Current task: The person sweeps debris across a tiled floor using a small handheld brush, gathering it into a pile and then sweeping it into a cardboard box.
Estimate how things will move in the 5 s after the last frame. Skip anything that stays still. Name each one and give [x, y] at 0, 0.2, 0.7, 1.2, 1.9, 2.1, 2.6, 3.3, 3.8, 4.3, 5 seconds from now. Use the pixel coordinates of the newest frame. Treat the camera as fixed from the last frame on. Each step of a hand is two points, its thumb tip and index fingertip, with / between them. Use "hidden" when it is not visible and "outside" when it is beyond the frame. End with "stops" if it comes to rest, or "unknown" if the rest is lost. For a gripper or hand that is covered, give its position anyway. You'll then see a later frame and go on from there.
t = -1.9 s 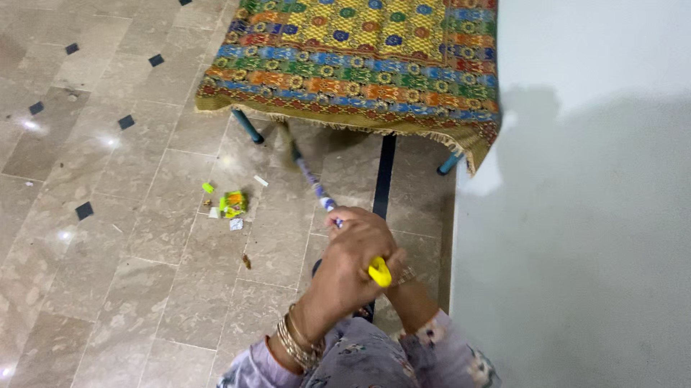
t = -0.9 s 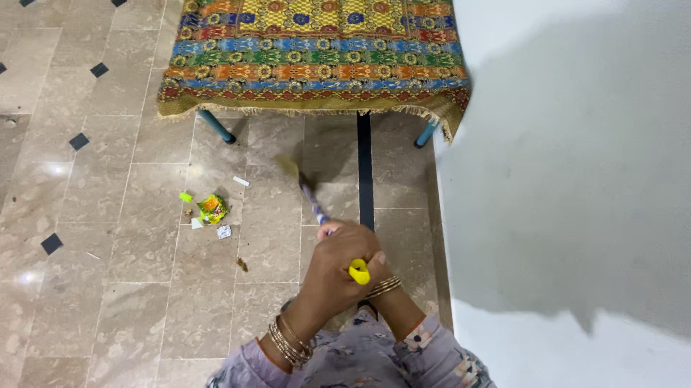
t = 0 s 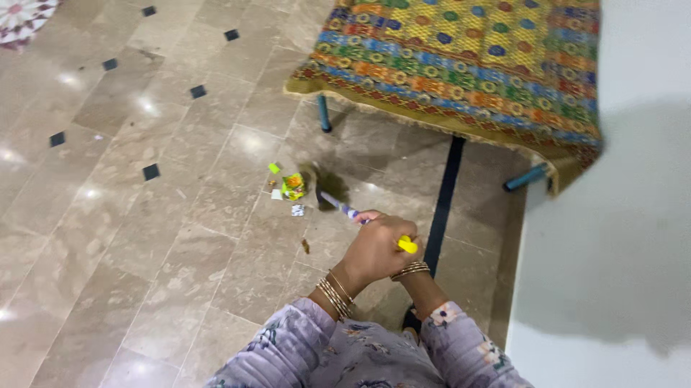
straw broom with blue-white handle and yellow tip: [348, 210] [346, 188] [420, 133] [357, 110] [392, 110] [424, 119] [481, 109] [454, 168] [446, 152] [380, 66] [408, 10]
thin white strip: [290, 158] [271, 156] [275, 152] stops
left hand: [421, 242]/[408, 242] [425, 231]/[409, 231] [429, 152]/[417, 162] [392, 95]/[389, 97] [423, 107]/[418, 119] [508, 93]/[487, 97] [517, 109]/[489, 106] [430, 142]/[421, 139] [423, 169]/[414, 175] [391, 102]/[383, 101] [361, 106]/[348, 106]
right hand: [382, 233]/[365, 226] [391, 215]/[365, 206] [405, 164]/[407, 158] [364, 142]/[359, 142] [379, 143]/[377, 142] [418, 136]/[405, 129] [464, 139]/[447, 156] [412, 155]/[403, 158] [402, 130]/[420, 128] [349, 51]/[367, 55] outside

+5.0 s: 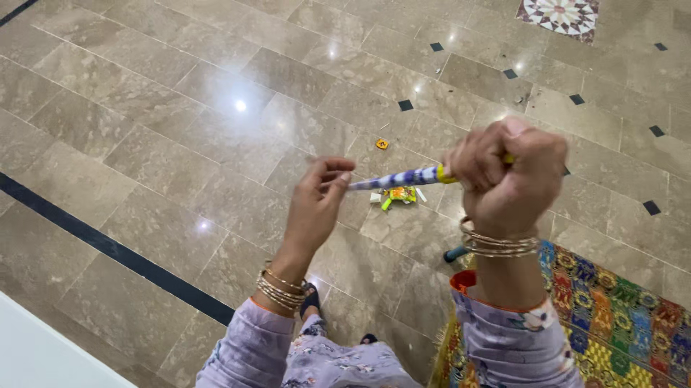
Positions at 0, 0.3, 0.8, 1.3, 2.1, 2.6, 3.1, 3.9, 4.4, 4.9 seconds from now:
straw broom with blue-white handle and yellow tip: [394, 180] [307, 169] [366, 167] [406, 124] [317, 90] [412, 97] [425, 46] outside [262, 51] [371, 22]
neon green plastic piece: [387, 204] [387, 204] [387, 204] [387, 204] [387, 204] [387, 204] [494, 129] [532, 154] stops
left hand: [345, 176]/[349, 167] [290, 150]/[294, 146] [296, 142]/[301, 140] [306, 128]/[311, 126] [291, 89]/[295, 87] [343, 74]/[346, 74] [336, 61]/[341, 61] [207, 37]/[216, 31] [242, 41]/[247, 37] [302, 12]/[307, 11]
right hand: [517, 130]/[494, 180] [384, 116]/[378, 151] [395, 127]/[393, 150] [393, 107]/[398, 131] [379, 49]/[375, 75] [429, 61]/[427, 81] [398, 37]/[402, 57] outside [296, 16]/[294, 37] [361, 9]/[368, 26]

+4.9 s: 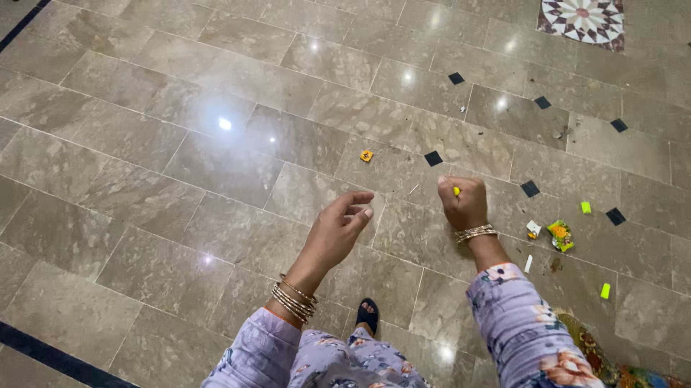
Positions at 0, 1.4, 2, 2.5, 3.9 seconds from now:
straw broom with blue-white handle and yellow tip: [456, 192] [314, 151] [243, 63] [215, 55] outside
left hand: [369, 210]/[370, 197] [254, 110]/[263, 102] [213, 86]/[223, 78] [219, 76]/[227, 70] outside
right hand: [442, 176]/[449, 192] [313, 113]/[322, 137] outside/[253, 49] [254, 11]/[257, 47] outside

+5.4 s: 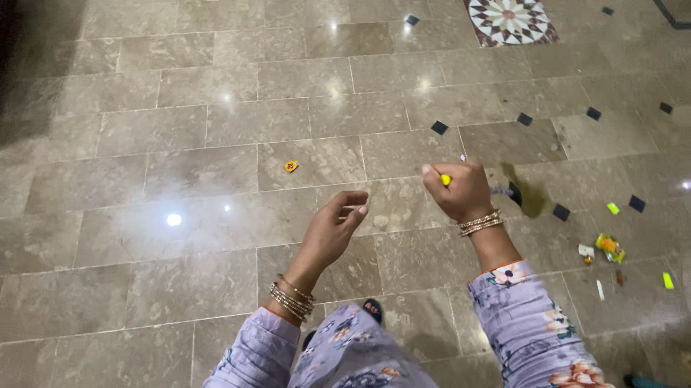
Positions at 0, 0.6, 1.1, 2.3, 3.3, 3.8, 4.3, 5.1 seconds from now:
straw broom with blue-white handle and yellow tip: [499, 191] [340, 252] [397, 267] [521, 144] [268, 121] [423, 113] [564, 98] [519, 21]
small square orange and silver wrapper: [290, 166] [290, 166] [290, 166] [290, 166] [350, 153] [380, 147] [451, 140] [573, 129]
left hand: [364, 209]/[365, 197] [357, 250]/[351, 231] [387, 272]/[386, 244] [471, 187]/[480, 158] [263, 135]/[265, 123] [377, 99]/[384, 88] [496, 92]/[502, 84] [496, 32]/[504, 14]
right hand: [427, 167]/[439, 183] [320, 237]/[335, 227] [409, 255]/[417, 251] [546, 139]/[552, 133] [293, 106]/[300, 99] [445, 95]/[452, 89] [554, 101]/[558, 92] [545, 12]/[556, 0]

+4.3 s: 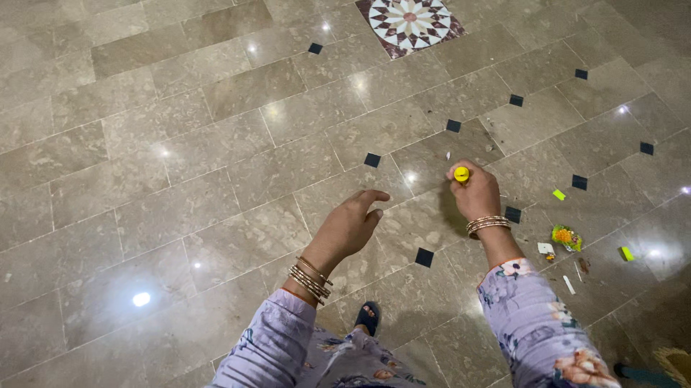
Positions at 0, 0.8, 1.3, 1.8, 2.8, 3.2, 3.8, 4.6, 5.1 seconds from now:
straw broom with blue-white handle and yellow tip: [460, 178] [375, 137] [375, 126] [327, 67] [391, 80] [474, 33] outside [369, 9] outside
small square orange and silver wrapper: [399, 194] [518, 163] stops
left hand: [378, 213]/[384, 198] [358, 145]/[361, 120] [308, 118]/[317, 103] [258, 77]/[269, 65] [353, 63]/[358, 53] [395, 42]/[397, 32] outside outside outside
right hand: [451, 181]/[451, 173] [400, 121]/[407, 109] [377, 121]/[375, 114] [340, 51]/[338, 41] [401, 73]/[404, 65] [447, 45]/[449, 32] outside [369, 12]/[367, 0] outside

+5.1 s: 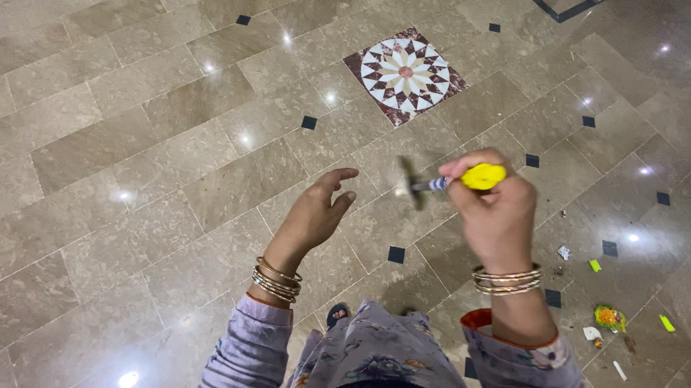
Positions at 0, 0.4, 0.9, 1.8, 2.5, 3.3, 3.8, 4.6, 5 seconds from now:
straw broom with blue-white handle and yellow tip: [433, 185] [380, 168] [512, 156] [590, 67] [551, 62] outside [564, 29] outside outside
left hand: [355, 194]/[355, 172] [374, 173]/[373, 152] [482, 143]/[482, 126] [550, 92]/[554, 72] [513, 42]/[520, 31] [533, 8]/outside [553, 14]/[558, 2] outside outside
right hand: [448, 180]/[450, 169] [408, 160]/[414, 151] [527, 151]/[531, 142] [607, 78]/[620, 67] [546, 67]/[550, 59] outside [574, 22]/[580, 13] outside outside

